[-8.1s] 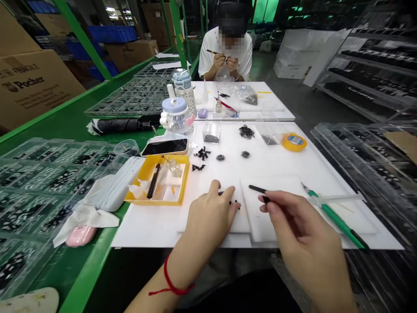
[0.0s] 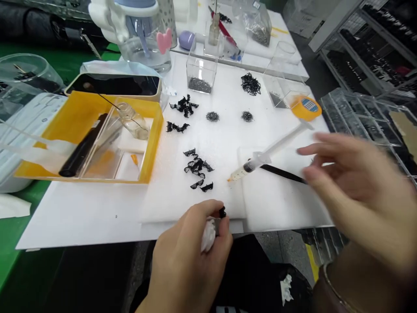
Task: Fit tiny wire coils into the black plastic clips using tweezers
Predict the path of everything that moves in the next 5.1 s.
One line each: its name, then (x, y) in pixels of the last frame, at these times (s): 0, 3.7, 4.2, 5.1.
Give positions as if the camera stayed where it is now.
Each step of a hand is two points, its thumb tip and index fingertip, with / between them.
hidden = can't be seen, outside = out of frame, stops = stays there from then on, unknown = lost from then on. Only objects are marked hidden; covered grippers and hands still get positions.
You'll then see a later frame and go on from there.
black tweezers: (287, 175) (245, 125) (240, 105) (239, 99)
black plastic clip: (223, 211) hidden hidden (194, 145)
crumpled white tissue: (208, 236) hidden hidden (176, 154)
right hand: (306, 172)/(303, 140) (225, 136)/(221, 124) (217, 117)/(223, 117) (211, 123)/(214, 122)

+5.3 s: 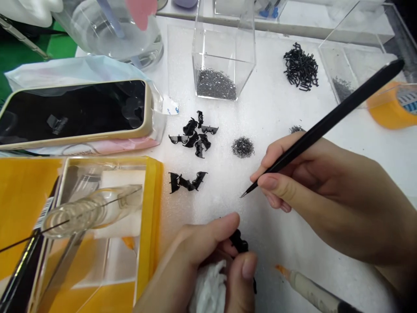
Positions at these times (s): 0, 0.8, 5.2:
black tweezers: (324, 127) (320, 126) (307, 149)
right hand: (258, 179)/(263, 176) (263, 174)/(267, 170) (277, 187)/(266, 184)

